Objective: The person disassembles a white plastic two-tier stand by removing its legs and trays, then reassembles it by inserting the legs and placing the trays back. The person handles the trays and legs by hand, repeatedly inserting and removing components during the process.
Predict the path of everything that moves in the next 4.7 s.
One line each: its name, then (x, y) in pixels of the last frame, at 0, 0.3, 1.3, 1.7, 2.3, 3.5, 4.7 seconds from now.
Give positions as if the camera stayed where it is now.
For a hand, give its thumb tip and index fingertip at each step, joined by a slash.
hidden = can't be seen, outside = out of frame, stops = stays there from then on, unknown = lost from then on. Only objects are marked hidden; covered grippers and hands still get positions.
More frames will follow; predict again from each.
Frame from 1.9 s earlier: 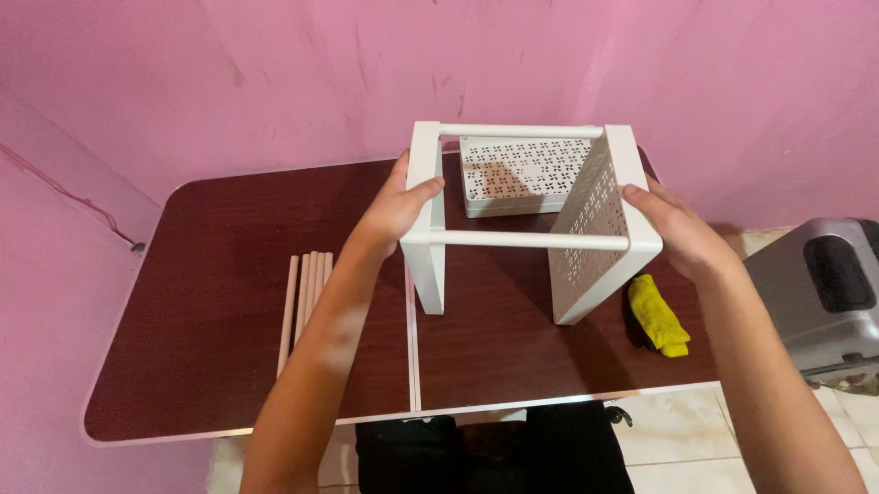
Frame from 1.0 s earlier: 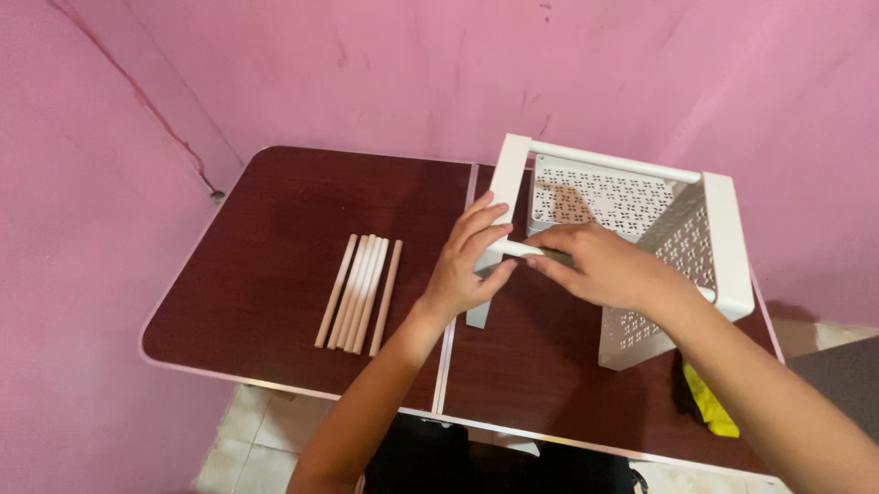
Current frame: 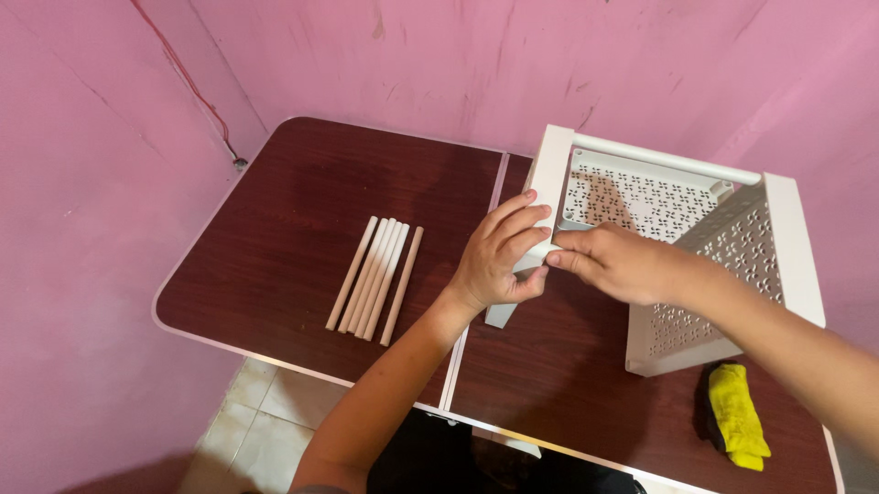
white perforated plastic tray: (722, 277) (722, 277) (722, 277) (722, 277) (722, 277) (762, 278) (731, 283)
white plastic rod leg: (659, 279) (666, 276) (682, 280) (687, 282) (680, 278) (682, 273) (673, 252)
left hand: (547, 264)/(548, 231) (549, 265)/(553, 231) (559, 269)/(562, 236) (562, 267)/(563, 234) (558, 271)/(550, 218) (808, 324)/(794, 305) (823, 309)/(779, 282)
right hand: (550, 260)/(557, 272) (564, 253)/(569, 281) (577, 264)/(575, 280) (579, 283)/(580, 255) (578, 266)/(578, 242) (778, 330)/(842, 295) (775, 332)/(834, 299)

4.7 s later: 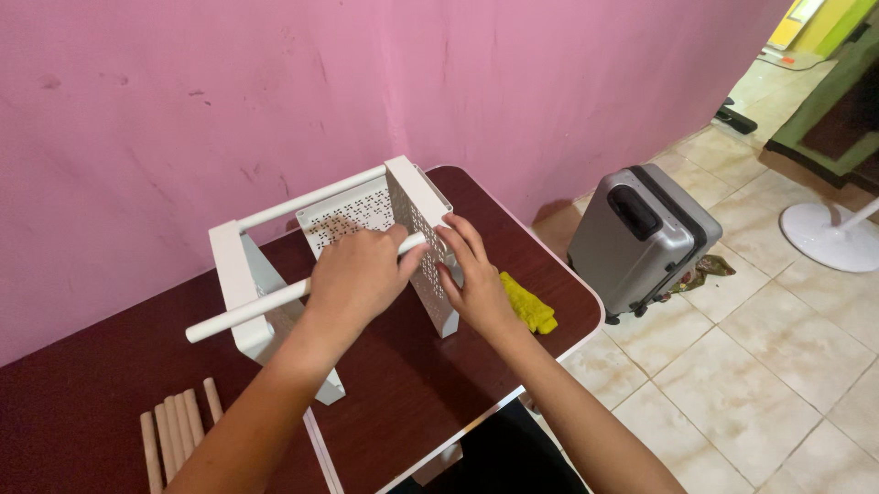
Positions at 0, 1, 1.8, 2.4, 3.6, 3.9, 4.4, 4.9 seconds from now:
white perforated plastic tray: (268, 309) (268, 309) (268, 309) (268, 309) (268, 309) (268, 309) (268, 309) (269, 344)
white perforated plastic tray: (424, 244) (411, 262) stops
white plastic rod leg: (308, 287) (220, 479) (180, 473) (174, 472) (172, 465) (167, 440) stops
bunch of white plastic rods: (176, 436) (176, 436) (169, 473) (171, 474) (152, 479) (139, 483) stops
left hand: (424, 247)/(399, 246) (211, 407)/(200, 393) outside outside outside outside/(136, 493) (201, 391)/(186, 355) (225, 253)/(204, 247)
right hand: (437, 270)/(438, 230) (235, 485)/(230, 451) (201, 471)/(216, 424) (200, 463)/(201, 423) (205, 479)/(213, 430) outside/(223, 467) (385, 398)/(374, 391) (309, 247)/(291, 234)

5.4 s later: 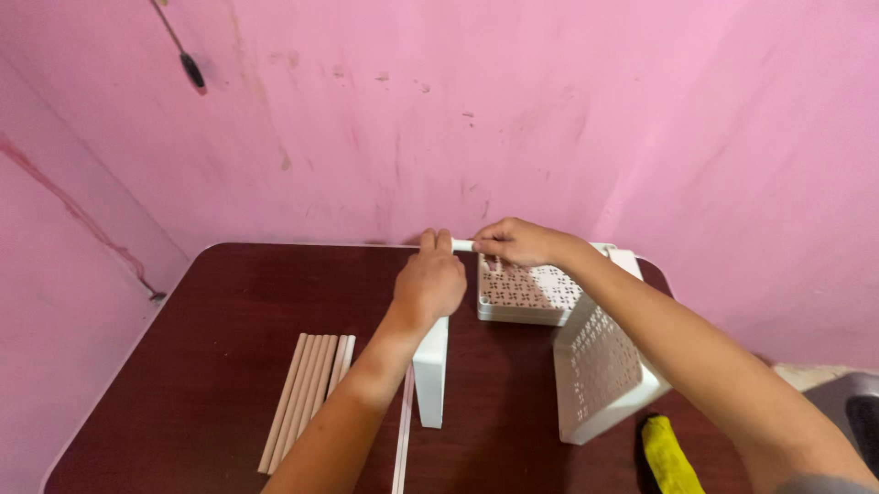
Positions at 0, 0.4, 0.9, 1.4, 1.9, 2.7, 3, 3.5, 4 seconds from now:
white perforated plastic tray: (604, 357) (604, 357) (604, 357) (604, 357) (604, 357) (604, 357) (604, 357) (632, 370) (646, 385)
white plastic rod leg: (525, 248) (527, 246) (533, 251) (542, 253) (542, 257) (562, 255) (565, 253) (554, 253) (573, 253)
left hand: (458, 262)/(443, 232) (456, 262)/(448, 261) (456, 274)/(445, 245) (472, 269)/(451, 239) (468, 278)/(454, 261) (473, 272)/(470, 263) (454, 274)/(440, 238) (389, 281)/(382, 254) (383, 298)/(379, 274)
right hand: (476, 248)/(472, 255) (475, 253)/(467, 238) (479, 250)/(480, 256) (486, 248)/(481, 259) (480, 257)/(477, 247) (509, 257)/(507, 248) (519, 259)/(515, 248) (536, 270)/(529, 236) (623, 313)/(631, 251)

